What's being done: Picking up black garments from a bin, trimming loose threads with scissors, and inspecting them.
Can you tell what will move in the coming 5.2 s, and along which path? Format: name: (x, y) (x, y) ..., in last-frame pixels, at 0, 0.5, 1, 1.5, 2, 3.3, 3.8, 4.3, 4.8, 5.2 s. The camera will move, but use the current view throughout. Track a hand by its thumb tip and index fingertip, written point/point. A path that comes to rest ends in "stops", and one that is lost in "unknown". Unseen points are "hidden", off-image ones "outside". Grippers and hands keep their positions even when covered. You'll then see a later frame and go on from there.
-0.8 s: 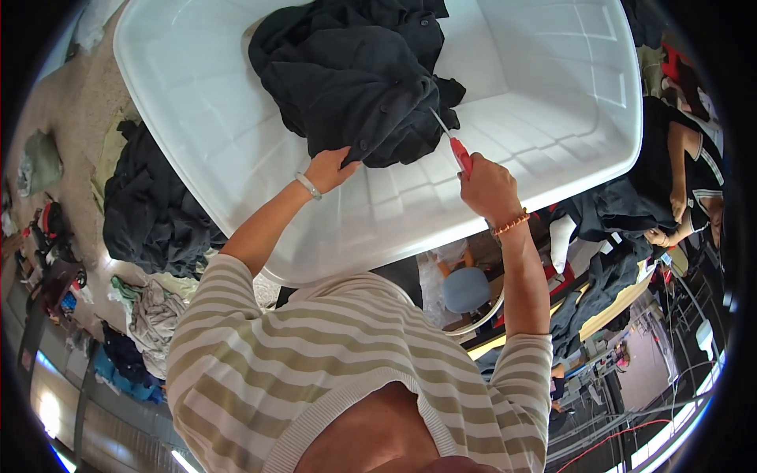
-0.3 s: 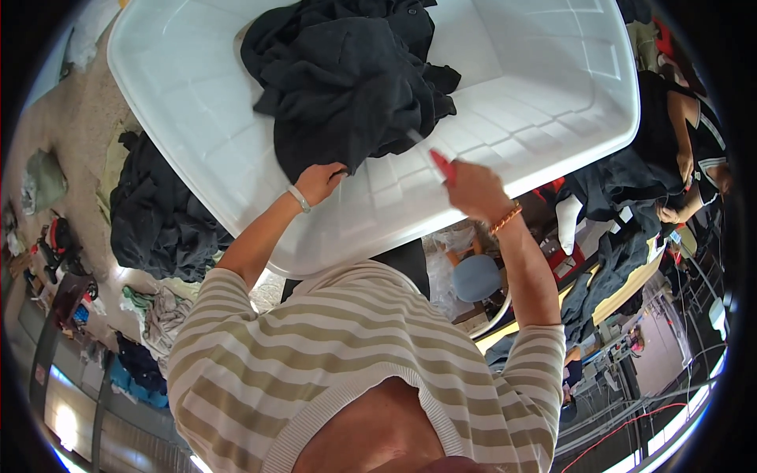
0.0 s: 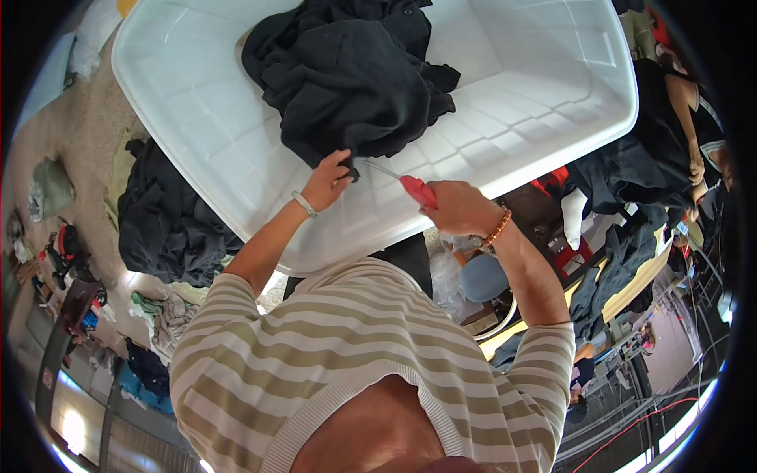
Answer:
red-handled trimming tool: (409, 184) (447, 187) (526, 378) (560, 398) (587, 387) (533, 251) (496, 233) (409, 261) (321, 293) (306, 283)
black garment: (352, 101) (402, 192) (457, 287) (542, 367) (603, 355) hidden hidden hidden hidden hidden
black garment: hidden hidden hidden hidden (523, 272) (377, 68) (246, 249) (278, 199) (261, 224) (276, 204)
left hand: (349, 181)/(349, 173) (443, 366)/(449, 365) (443, 173)/(385, 130) (570, 347)/(590, 325) (626, 363)/(642, 344) (413, 95)/(414, 88) (185, 340)/(167, 302) (234, 262)/(208, 254) (243, 242)/(238, 249) (246, 215)/(223, 186)
right hand: (428, 206)/(440, 199) (429, 234)/(430, 221) (484, 385)/(513, 374) (540, 394)/(557, 384) (583, 376)/(585, 373) (519, 263)/(517, 266) (489, 255)/(487, 251) (423, 272)/(429, 263) (345, 311)/(341, 296) (329, 296)/(320, 286)

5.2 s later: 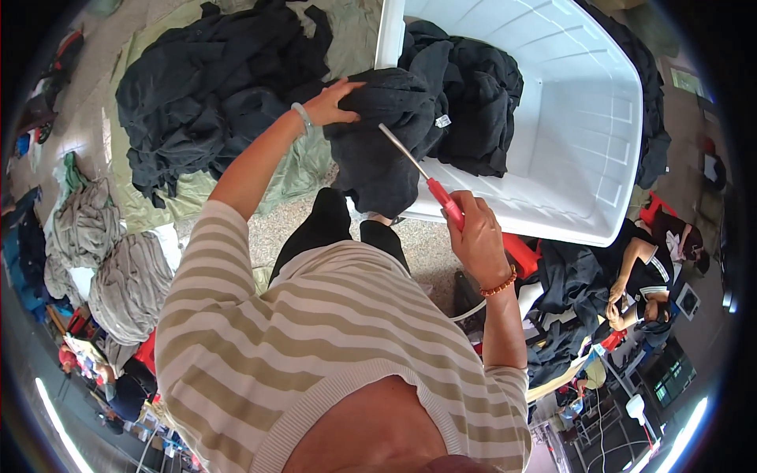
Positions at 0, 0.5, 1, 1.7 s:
red-handled trimming tool: (436, 190) (457, 209) (485, 213) (434, 255)
left hand: (353, 115)/(360, 79) (370, 217)/(383, 191) (404, 158)/(403, 134) (364, 179)/(331, 143)
right hand: (450, 213)/(455, 198) (465, 233)/(473, 222) (490, 238)/(500, 232) (449, 278)/(457, 267)

